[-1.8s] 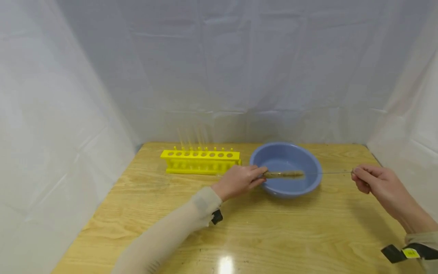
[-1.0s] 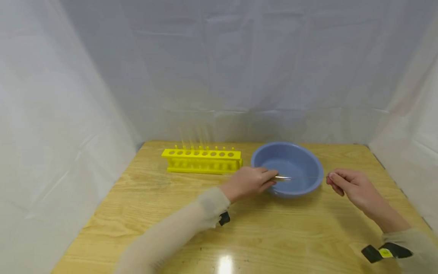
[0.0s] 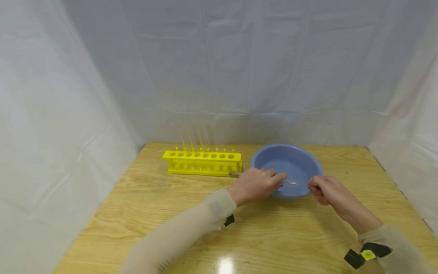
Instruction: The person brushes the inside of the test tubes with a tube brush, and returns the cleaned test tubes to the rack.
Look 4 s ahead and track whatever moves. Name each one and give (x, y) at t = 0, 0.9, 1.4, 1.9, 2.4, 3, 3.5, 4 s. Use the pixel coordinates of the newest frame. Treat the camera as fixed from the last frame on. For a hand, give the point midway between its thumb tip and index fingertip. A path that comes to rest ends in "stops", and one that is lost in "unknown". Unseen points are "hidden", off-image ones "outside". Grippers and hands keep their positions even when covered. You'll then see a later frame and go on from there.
wire-handled tube brush: (271, 180) (292, 180) (304, 181) (308, 180) (306, 179) (269, 181) (269, 179) (278, 179)
clear glass test tube: (264, 179) (260, 179) (254, 179) (251, 180) (252, 179) (263, 180) stops
left hand: (276, 180) (273, 181) (265, 179) (262, 179) (262, 179) (274, 180) (274, 179) (269, 178)

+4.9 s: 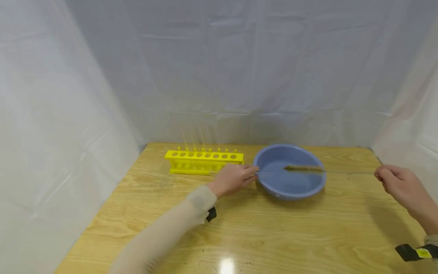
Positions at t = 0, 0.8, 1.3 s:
clear glass test tube: (242, 173) (241, 164) (244, 158)
left hand: (253, 173) (250, 165) (252, 163)
right hand: (367, 174) (358, 177) (357, 176)

